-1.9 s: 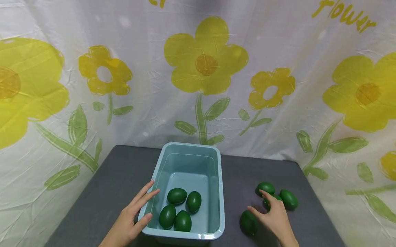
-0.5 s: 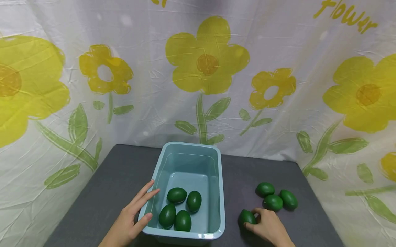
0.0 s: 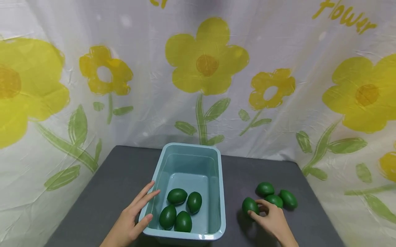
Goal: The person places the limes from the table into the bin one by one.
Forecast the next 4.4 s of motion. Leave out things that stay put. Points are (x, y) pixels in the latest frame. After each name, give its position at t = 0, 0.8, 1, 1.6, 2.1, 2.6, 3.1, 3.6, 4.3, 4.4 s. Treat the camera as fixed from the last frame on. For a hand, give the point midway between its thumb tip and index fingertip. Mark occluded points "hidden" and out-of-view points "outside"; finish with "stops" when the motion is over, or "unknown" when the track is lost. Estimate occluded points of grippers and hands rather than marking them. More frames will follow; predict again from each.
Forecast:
green lime: (250, 207) (260, 189) (264, 184) (253, 175) (241, 170) (228, 166) (215, 166) (209, 168) (201, 185) (201, 185)
right hand: (245, 206) (260, 185) (263, 181) (252, 174) (239, 170) (226, 165) (213, 164) (207, 166) (214, 167) (218, 167)

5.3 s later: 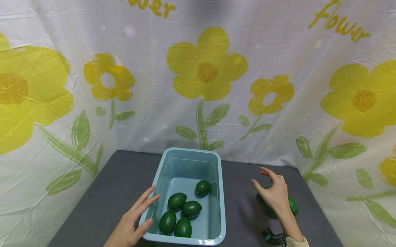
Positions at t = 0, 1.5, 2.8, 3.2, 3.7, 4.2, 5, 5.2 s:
green lime: (261, 197) (265, 195) (263, 191) (266, 182) (266, 174) (263, 169) (238, 162) (233, 161)
right hand: (253, 174) (262, 195) (260, 191) (260, 181) (263, 174) (261, 169) (234, 162) (228, 160)

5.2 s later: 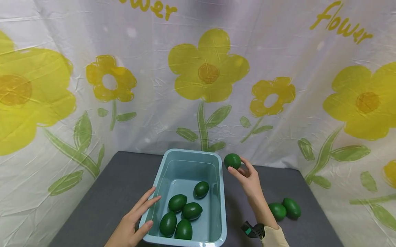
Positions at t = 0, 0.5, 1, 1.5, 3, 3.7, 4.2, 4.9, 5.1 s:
green lime: (233, 162) (219, 163) (209, 166) (187, 190) stops
green lime: (277, 211) (277, 211) (277, 211) (277, 211) hidden (275, 210) (275, 209) (272, 203) (272, 200)
right hand: (229, 162) (215, 162) (209, 165) (211, 166) (259, 188) (271, 207) (272, 210) (267, 201) (267, 197)

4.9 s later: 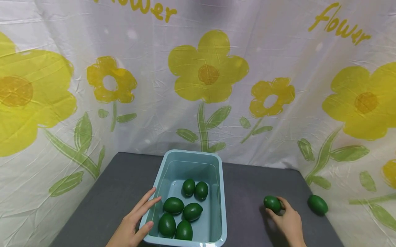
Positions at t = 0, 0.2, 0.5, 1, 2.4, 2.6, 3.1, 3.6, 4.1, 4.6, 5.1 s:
green lime: (272, 204) (272, 201) (272, 195) (264, 188) (239, 163) (235, 162) (222, 163) (211, 170) (187, 182) stops
right hand: (268, 202) (267, 198) (268, 192) (262, 185) (236, 162) (232, 161) (218, 163) (205, 169) (207, 169) (225, 166) (262, 176)

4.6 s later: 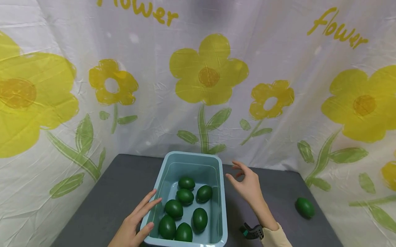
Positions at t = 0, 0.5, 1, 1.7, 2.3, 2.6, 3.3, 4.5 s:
green lime: (304, 207) (304, 207) (305, 206) (305, 206) (304, 206) (287, 199) (262, 171) (230, 164)
right hand: (225, 168) (262, 177) (290, 192) (300, 204) (299, 203) (284, 196) (260, 172) (228, 163)

